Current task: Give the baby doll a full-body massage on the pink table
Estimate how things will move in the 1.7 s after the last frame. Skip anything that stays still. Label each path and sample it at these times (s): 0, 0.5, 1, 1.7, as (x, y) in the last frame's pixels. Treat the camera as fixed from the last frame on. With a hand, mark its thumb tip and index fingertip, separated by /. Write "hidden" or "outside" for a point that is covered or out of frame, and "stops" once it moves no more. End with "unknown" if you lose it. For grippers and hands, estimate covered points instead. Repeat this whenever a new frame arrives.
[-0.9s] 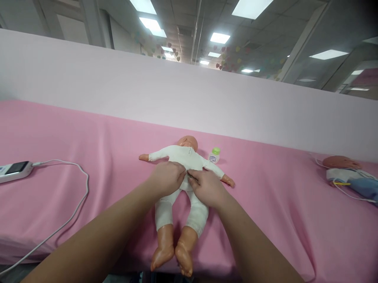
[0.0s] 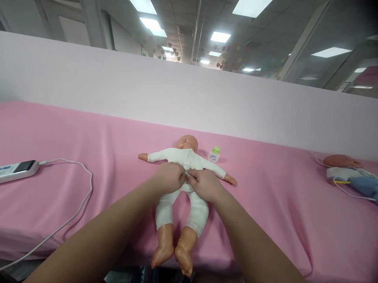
left hand: (190, 177)/(186, 178) (184, 178)/(187, 165) (181, 168)/(177, 177) (184, 175)/(190, 165)
right hand: (189, 175)/(187, 181) (190, 175)/(187, 166) (190, 171)/(188, 177) (191, 175)/(187, 165)

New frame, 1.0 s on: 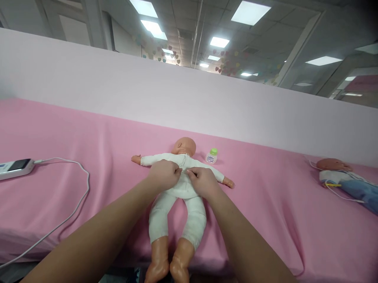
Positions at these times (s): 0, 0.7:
left hand: (179, 170)/(175, 178) (182, 176)/(188, 166)
right hand: (188, 172)/(185, 178) (189, 176)/(185, 166)

